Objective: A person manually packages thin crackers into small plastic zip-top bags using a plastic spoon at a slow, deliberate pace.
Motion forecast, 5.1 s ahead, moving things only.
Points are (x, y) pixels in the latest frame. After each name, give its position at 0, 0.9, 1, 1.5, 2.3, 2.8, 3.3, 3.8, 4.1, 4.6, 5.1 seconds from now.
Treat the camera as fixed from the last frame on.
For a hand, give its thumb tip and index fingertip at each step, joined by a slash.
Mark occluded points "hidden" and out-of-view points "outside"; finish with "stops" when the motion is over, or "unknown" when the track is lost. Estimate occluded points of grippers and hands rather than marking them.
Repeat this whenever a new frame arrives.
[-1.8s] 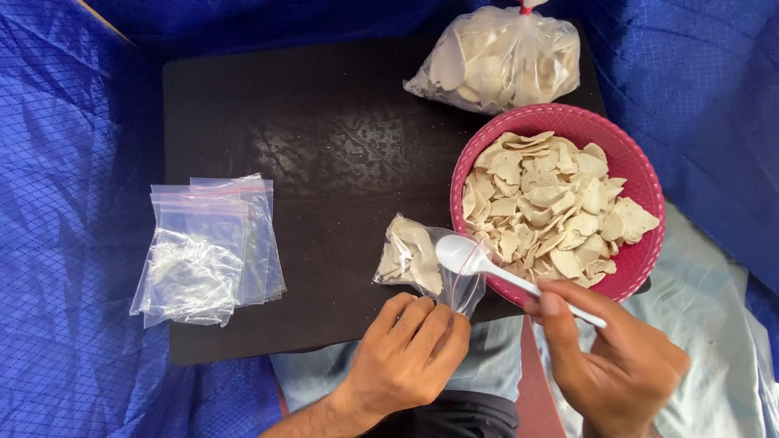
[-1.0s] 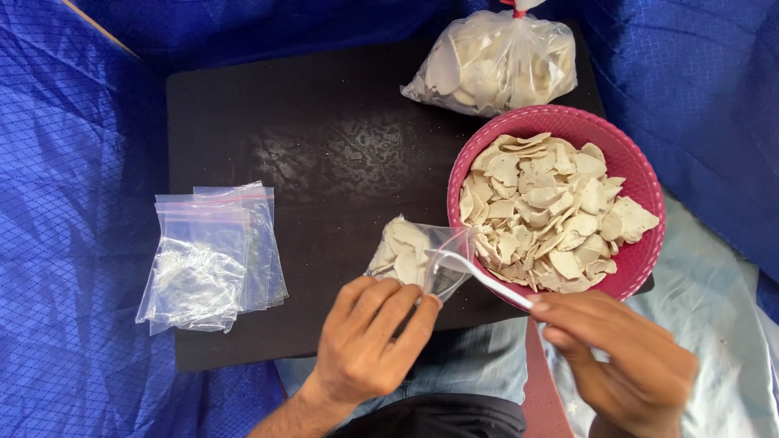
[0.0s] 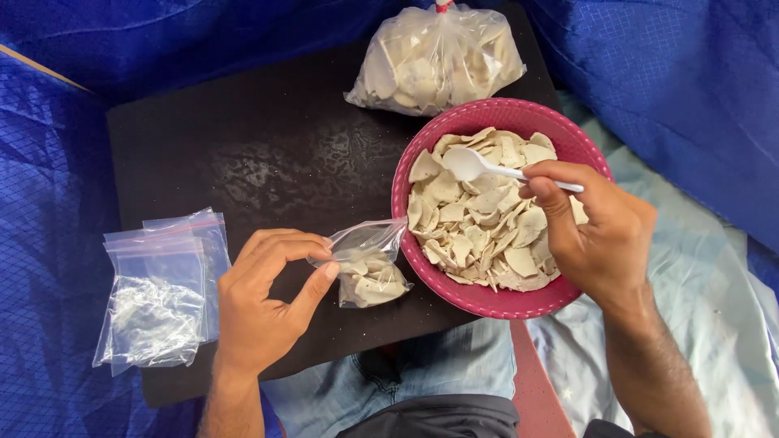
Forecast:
white plastic spoon: (502, 172) (493, 171) (503, 170) (492, 240) (427, 272) (454, 257) (474, 294) (418, 297) (419, 282) (422, 288) (419, 277)
small zip-top bag with crackers: (369, 265) (368, 272) (370, 275) (372, 289) (363, 278) (391, 287) (376, 307) (369, 293) (356, 295) stops
left hand: (333, 261)/(326, 260) (340, 274)/(333, 275) (341, 279)/(337, 282) (348, 296)/(345, 297) (374, 319)/(319, 209) (360, 327)/(349, 267) (337, 327)/(345, 281) (297, 299)/(311, 261) (310, 330)/(298, 255) (306, 317)/(304, 254) (301, 297)/(317, 257)
right hand: (537, 178)/(534, 172) (541, 166)/(532, 161) (551, 164)/(541, 162) (557, 235)/(540, 224) (466, 278)/(453, 267) (505, 261)/(494, 250) (522, 298)/(523, 286) (498, 339)/(487, 324) (500, 331)/(493, 315) (471, 299)/(464, 291) (471, 284)/(466, 277)

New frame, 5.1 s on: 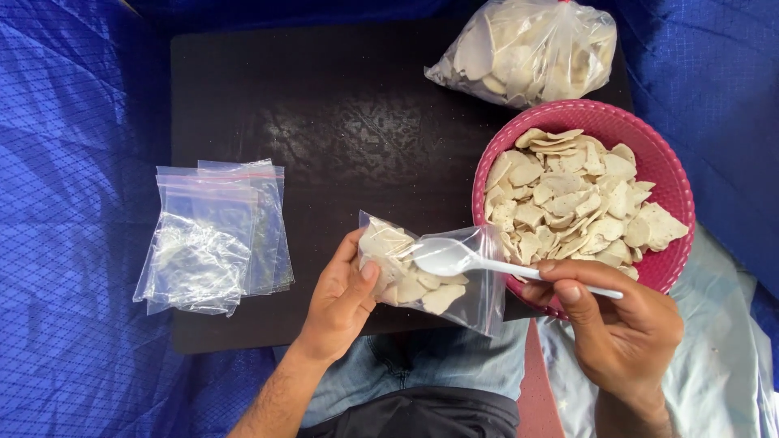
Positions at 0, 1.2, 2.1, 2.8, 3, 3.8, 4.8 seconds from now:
white plastic spoon: (502, 266) (473, 277) (471, 289) (486, 276) (474, 272) (480, 281) (467, 284)
small zip-top bag with crackers: (430, 271) (420, 274) (416, 283) (431, 284) (437, 289) stops
left hand: (373, 266)/(384, 229) (362, 252)/(384, 226) (367, 256)/(371, 218) (378, 266)/(408, 234) (370, 247)/(416, 240) (387, 262)/(430, 237) (384, 267)/(416, 246)
right hand: (563, 281)/(553, 274) (556, 322)/(545, 313) (567, 329)/(542, 315) (578, 331)/(556, 313) (558, 321)/(539, 307) (526, 299)/(508, 281) (541, 330)/(529, 324)

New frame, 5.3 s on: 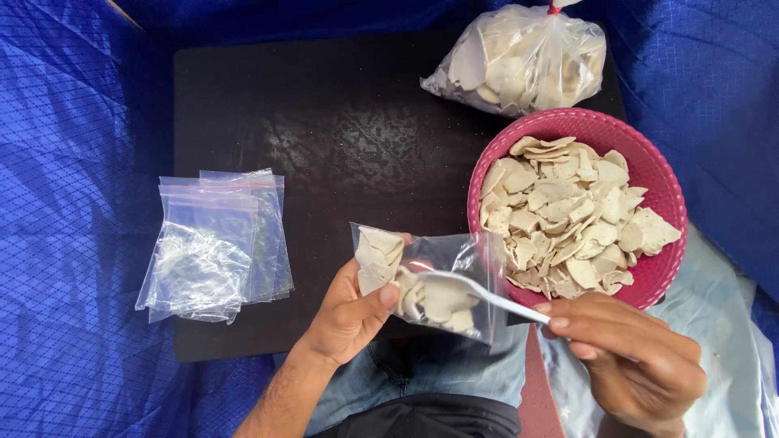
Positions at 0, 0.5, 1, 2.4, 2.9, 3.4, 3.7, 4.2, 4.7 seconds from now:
white plastic spoon: (489, 296) (625, 290) (678, 231) (585, 232) (583, 223) (608, 264) (558, 282) (551, 293) (673, 282)
small zip-top bag with crackers: (428, 281) (418, 273) (409, 260) (424, 252) (424, 247) (431, 247) (444, 259) (435, 267) (423, 265)
left hand: (397, 289)/(410, 240) (384, 275)/(389, 236) (372, 272)/(380, 220) (373, 243)/(397, 216) (371, 241)/(399, 217) (379, 233)/(409, 214) (390, 244)/(420, 224) (378, 251)/(410, 228) (376, 257)/(401, 225)
right hand: (574, 345)/(562, 325) (730, 342)/(705, 318) (736, 251)/(721, 245) (620, 252)/(614, 234) (644, 232)/(623, 224) (691, 279)/(661, 262) (620, 311)/(603, 292) (644, 342)/(618, 328) (766, 326)/(736, 304)

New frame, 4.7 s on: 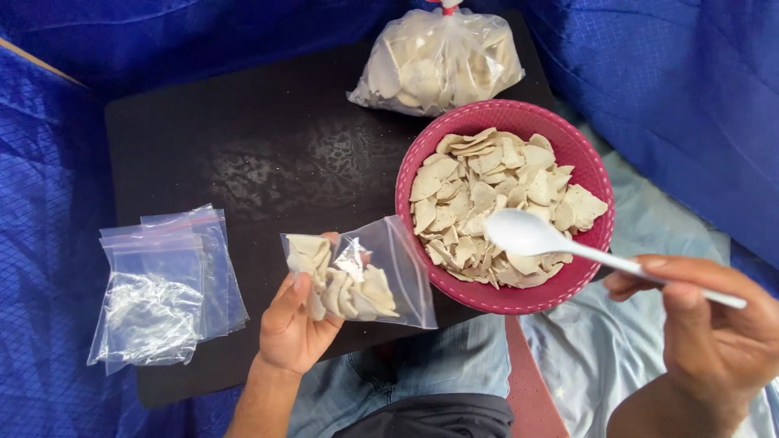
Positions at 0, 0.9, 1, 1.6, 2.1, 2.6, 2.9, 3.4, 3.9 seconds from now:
white plastic spoon: (594, 254) (546, 240) (561, 236) (556, 234) (656, 262) (565, 225) (513, 263) (591, 248) (587, 236)
left hand: (306, 274)/(335, 238) (315, 265)/(344, 237) (303, 266)/(340, 234) (327, 274)/(343, 228) (336, 266)/(349, 225) stops
right hand: (677, 286)/(653, 268) (590, 263)/(578, 253) (622, 272)/(605, 261) (582, 271)/(574, 260) (673, 297)/(668, 292) (586, 263)/(578, 252) (538, 333)/(536, 310) (632, 284)/(622, 271) (654, 244)/(623, 239)

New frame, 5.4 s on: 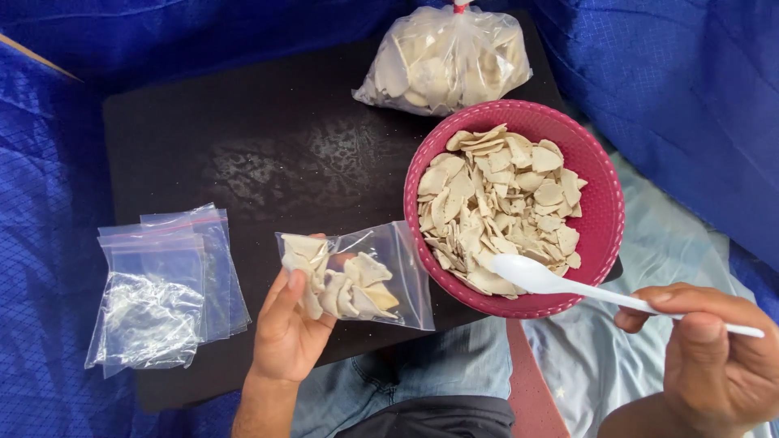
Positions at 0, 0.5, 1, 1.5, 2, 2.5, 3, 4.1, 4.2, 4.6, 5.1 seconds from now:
white plastic spoon: (599, 293) (570, 282) (553, 255) (535, 242) (550, 267) (524, 299) (479, 309) (528, 199) (523, 199) (513, 193) (510, 199)
small zip-top bag with crackers: (354, 277) (356, 269) (359, 269) (367, 269) (374, 270) (395, 284) (372, 287) (346, 271) stops
left hand: (298, 272)/(322, 239) (299, 266)/(320, 231) (304, 268)/(324, 234) (311, 267)/(330, 234) (321, 269)/(340, 239) (344, 279)/(364, 251) (321, 291)/(335, 248) (291, 270)/(314, 233) (291, 268)/(312, 232) (298, 270)/(316, 231) (298, 268)/(316, 231)
right hand: (704, 318)/(669, 300) (634, 297)/(612, 295) (598, 281)/(581, 272) (582, 269)/(565, 253) (616, 290)/(588, 272) (577, 325)/(554, 301) (555, 352)/(543, 331) (579, 215)/(561, 207) (574, 218)/(557, 208) (561, 208)/(543, 197) (563, 210)/(543, 200)

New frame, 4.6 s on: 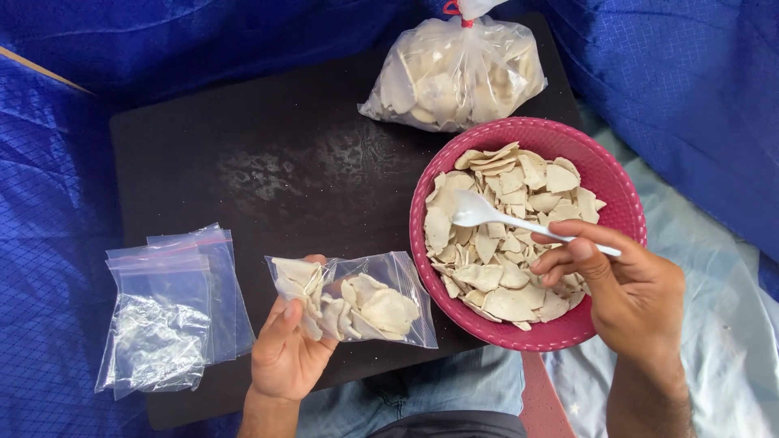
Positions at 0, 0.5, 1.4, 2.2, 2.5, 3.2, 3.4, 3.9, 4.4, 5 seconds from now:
white plastic spoon: (523, 224) (520, 230) (518, 248) (563, 302) (528, 318) (509, 337) (458, 329) (413, 329) (521, 297) (478, 277)
small zip-top bag with crackers: (353, 299) (353, 299) (351, 301) (384, 297) (410, 317) (394, 325) (385, 332) (357, 330) (363, 302) (361, 292)
left hand: (299, 303)/(319, 258) (299, 302)/(319, 258) (294, 306)/(315, 262) (334, 295)/(353, 257) (355, 313)/(379, 275) (327, 319)/(364, 280) (316, 328)/(357, 287) (295, 346)/(327, 288) (320, 328)/(332, 279) (324, 332)/(327, 287)
right hand: (575, 243)/(556, 229) (578, 244)/(556, 231) (577, 252)/(549, 242) (636, 323)/(605, 297) (589, 340)/(564, 315) (634, 428)/(582, 384) (551, 382)/(525, 370) (491, 373)/(481, 347) (605, 344)/(589, 317) (477, 370)/(506, 336)

